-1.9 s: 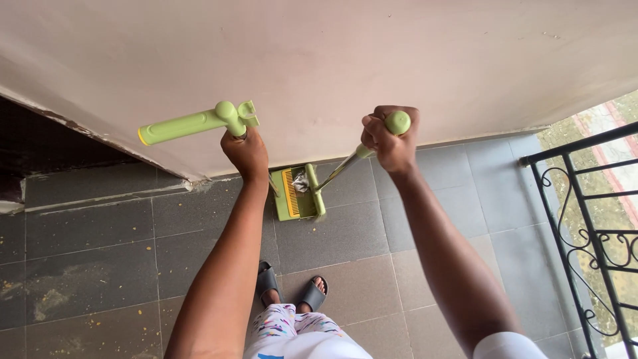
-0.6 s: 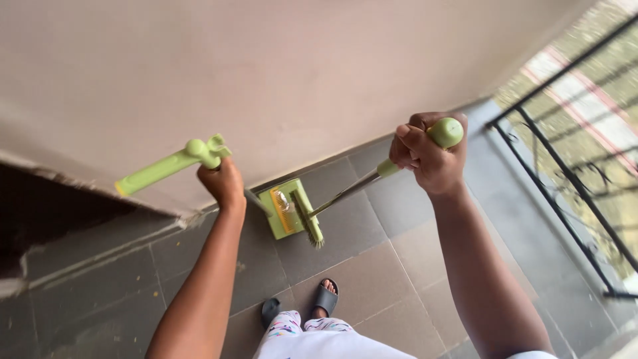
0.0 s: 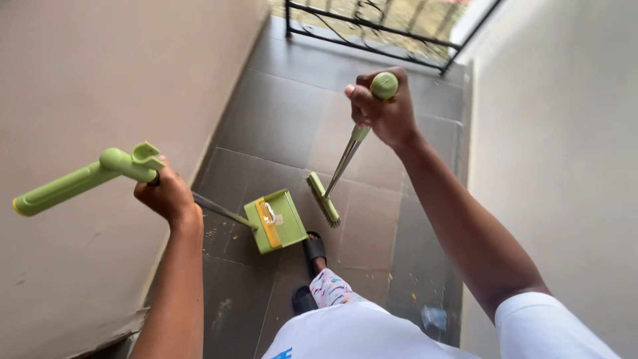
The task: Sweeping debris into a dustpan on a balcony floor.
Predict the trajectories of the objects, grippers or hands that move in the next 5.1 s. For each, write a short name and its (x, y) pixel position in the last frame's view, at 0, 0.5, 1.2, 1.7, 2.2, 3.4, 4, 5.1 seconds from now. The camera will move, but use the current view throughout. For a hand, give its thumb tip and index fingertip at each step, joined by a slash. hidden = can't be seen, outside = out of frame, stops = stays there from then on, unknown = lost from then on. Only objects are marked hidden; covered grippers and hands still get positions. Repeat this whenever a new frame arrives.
green long-handled dustpan: (267, 222) (385, 236) (486, 295) (494, 306) (477, 303) (467, 308) (466, 310) (391, 293)
green broom with metal handle: (348, 155) (513, 230) outside (599, 321) (595, 333) (625, 343) (582, 334) (500, 313)
left hand: (160, 157)/(165, 181) (326, 143)/(324, 163) (454, 212)/(457, 228) (461, 222)/(460, 242) (463, 234)/(457, 254) (453, 234)/(452, 252) (454, 230)/(453, 247) (360, 213)/(360, 231)
right hand: (347, 88)/(371, 112) (579, 164)/(589, 196) outside (593, 316)/(601, 341) (632, 313)/(630, 327) outside (611, 303)/(611, 324) (520, 285)/(516, 306)

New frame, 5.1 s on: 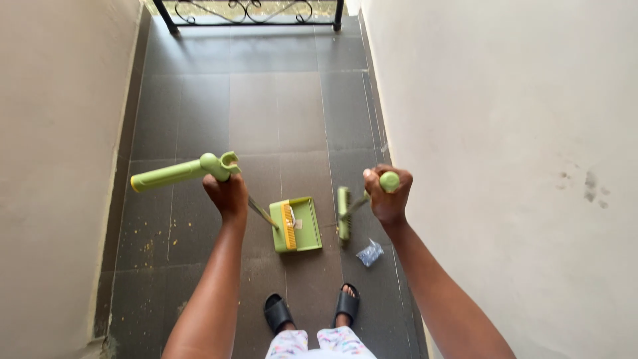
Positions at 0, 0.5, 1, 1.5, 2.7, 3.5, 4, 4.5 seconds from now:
green long-handled dustpan: (288, 225) (279, 235) (264, 236) (263, 238) (231, 240) (204, 238) stops
green broom with metal handle: (361, 200) (365, 207) (366, 218) (335, 210) (284, 217) (260, 218) (267, 198) (268, 188)
thin wooden stick: (320, 229) (320, 229) (320, 229) (320, 229) (252, 240) (167, 249) stops
left hand: (232, 160)/(238, 177) (212, 170)/(221, 184) (198, 171)/(206, 185) (191, 169)/(200, 181) (148, 174)/(158, 184) (128, 163)/(139, 178) (119, 162)/(131, 176) (120, 170)/(132, 181)
right hand: (369, 169)/(371, 189) (412, 172)/(420, 187) (360, 176)/(363, 193) (375, 168)/(375, 186) (337, 176)/(341, 199) (274, 184)/(277, 203) (278, 166)/(288, 176) (265, 156)/(272, 163)

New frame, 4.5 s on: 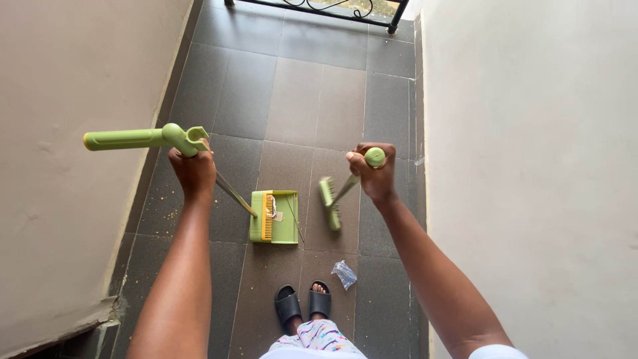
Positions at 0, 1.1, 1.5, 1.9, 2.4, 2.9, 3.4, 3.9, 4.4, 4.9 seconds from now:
green long-handled dustpan: (267, 216) (268, 221) (241, 221) (199, 213) (183, 214) (150, 214) (146, 215) (141, 208) (153, 208) (154, 211)
green broom with metal handle: (348, 185) (339, 212) (338, 210) (288, 213) (232, 206) (233, 221) (170, 201) (211, 207) (202, 182) (202, 186)
thin wooden stick: (296, 221) (243, 238) (219, 246) (141, 228) (110, 235) (32, 234) (26, 230) (21, 226) (41, 228) (57, 230)
left hand: (202, 139)/(210, 152) (205, 154)/(213, 164) (146, 135)/(159, 145) (131, 126)/(141, 139) (119, 129)/(126, 142) (69, 130)/(81, 143) (66, 130)/(79, 144) (56, 130)/(69, 139) (54, 131)/(68, 142) (58, 139)/(72, 147)
right hand: (351, 154)/(357, 161) (370, 176)/(372, 182) (359, 175)/(369, 199) (297, 183)/(298, 202) (275, 172)/(277, 194) (225, 182)/(229, 201) (211, 171)/(215, 168) (207, 171)/(213, 190) (238, 139)/(242, 144) (195, 139)/(204, 162)

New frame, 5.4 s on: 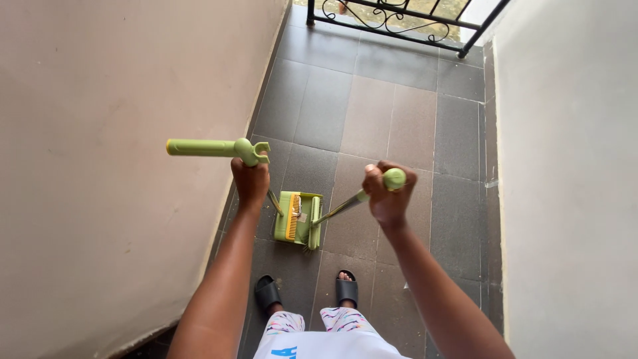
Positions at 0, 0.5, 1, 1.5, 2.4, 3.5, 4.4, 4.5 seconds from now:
green long-handled dustpan: (292, 217) (251, 224) (223, 215) (224, 212) (221, 212) (237, 245) (222, 261) (219, 261)
green broom with metal handle: (349, 203) (352, 198) (298, 206) (291, 191) (286, 187) (271, 193) (240, 206) (237, 197)
thin wooden stick: (292, 241) (256, 246) (227, 236) (229, 233) hidden hidden hidden hidden
left hand: (262, 149)/(265, 164) (186, 133)/(196, 152) (170, 137)/(175, 153) (168, 137)/(174, 149) (166, 140)/(172, 151) (163, 240)/(167, 238) (150, 282)/(142, 284) (144, 288)/(135, 291)
right hand: (371, 166)/(372, 184) (366, 159)/(367, 182) (307, 174)/(312, 196) (333, 151)/(334, 178) (326, 146)/(333, 149) (272, 160)/(274, 161) (232, 178)/(247, 179) (236, 154)/(239, 157)

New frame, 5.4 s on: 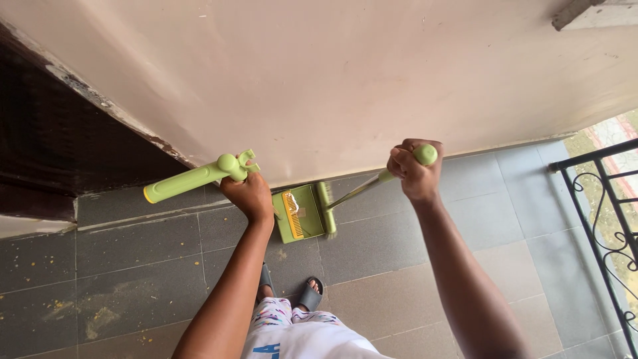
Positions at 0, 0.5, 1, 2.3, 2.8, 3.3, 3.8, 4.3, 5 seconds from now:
green long-handled dustpan: (292, 214) (288, 212) (285, 212) (292, 214) (295, 217) (287, 239) (288, 349) outside outside
green broom with metal handle: (364, 186) (388, 188) (346, 192) (386, 192) (372, 203) (356, 253) outside outside outside
left hand: (249, 162)/(249, 158) (238, 159)/(236, 154) (235, 159)/(234, 154) (239, 154)/(242, 163) (234, 158)/(235, 162) (236, 169)/(236, 172) (273, 249)/(265, 271) outside outside
right hand: (398, 152)/(407, 168) (391, 156)/(399, 173) (371, 160)/(374, 174) (411, 151)/(432, 176) (371, 178)/(378, 192) (395, 222)/(402, 239) outside outside outside

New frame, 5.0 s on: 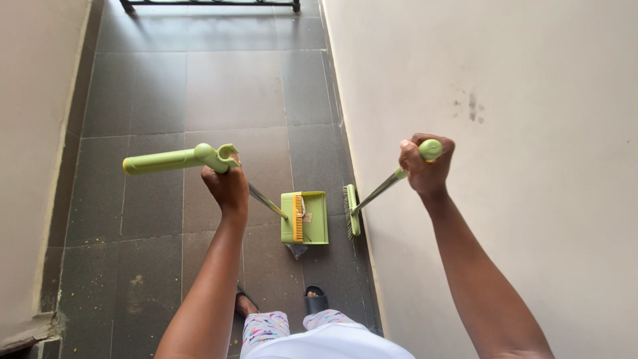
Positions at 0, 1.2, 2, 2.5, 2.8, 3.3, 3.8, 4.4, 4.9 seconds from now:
green long-handled dustpan: (298, 217) (305, 213) (280, 221) (216, 231) (210, 232) (192, 236) (190, 236) (170, 238) (161, 239)
green broom with metal handle: (383, 186) (396, 181) (357, 194) (298, 211) (259, 219) (283, 217) (230, 227) (237, 222) (195, 221)
crumpled clear-blue plastic wrapper: (296, 250) (296, 250) (296, 250) (296, 250) (205, 253) (211, 247) (156, 246) (195, 242) (186, 241)
left hand: (232, 154)/(237, 167) (264, 161)/(267, 178) (192, 164)/(197, 171) (142, 172)/(153, 184) (139, 170)/(142, 180) (107, 171)/(118, 181) (121, 172)/(128, 186) (83, 175)/(94, 185) (91, 167)/(99, 183)
right hand: (405, 142)/(412, 163) (411, 152)/(421, 173) (385, 162)/(400, 187) (317, 179)/(321, 195) (302, 191)/(308, 186) (301, 191)/(306, 210) (283, 199)/(287, 199) (238, 197)/(245, 217) (229, 185)/(234, 181)

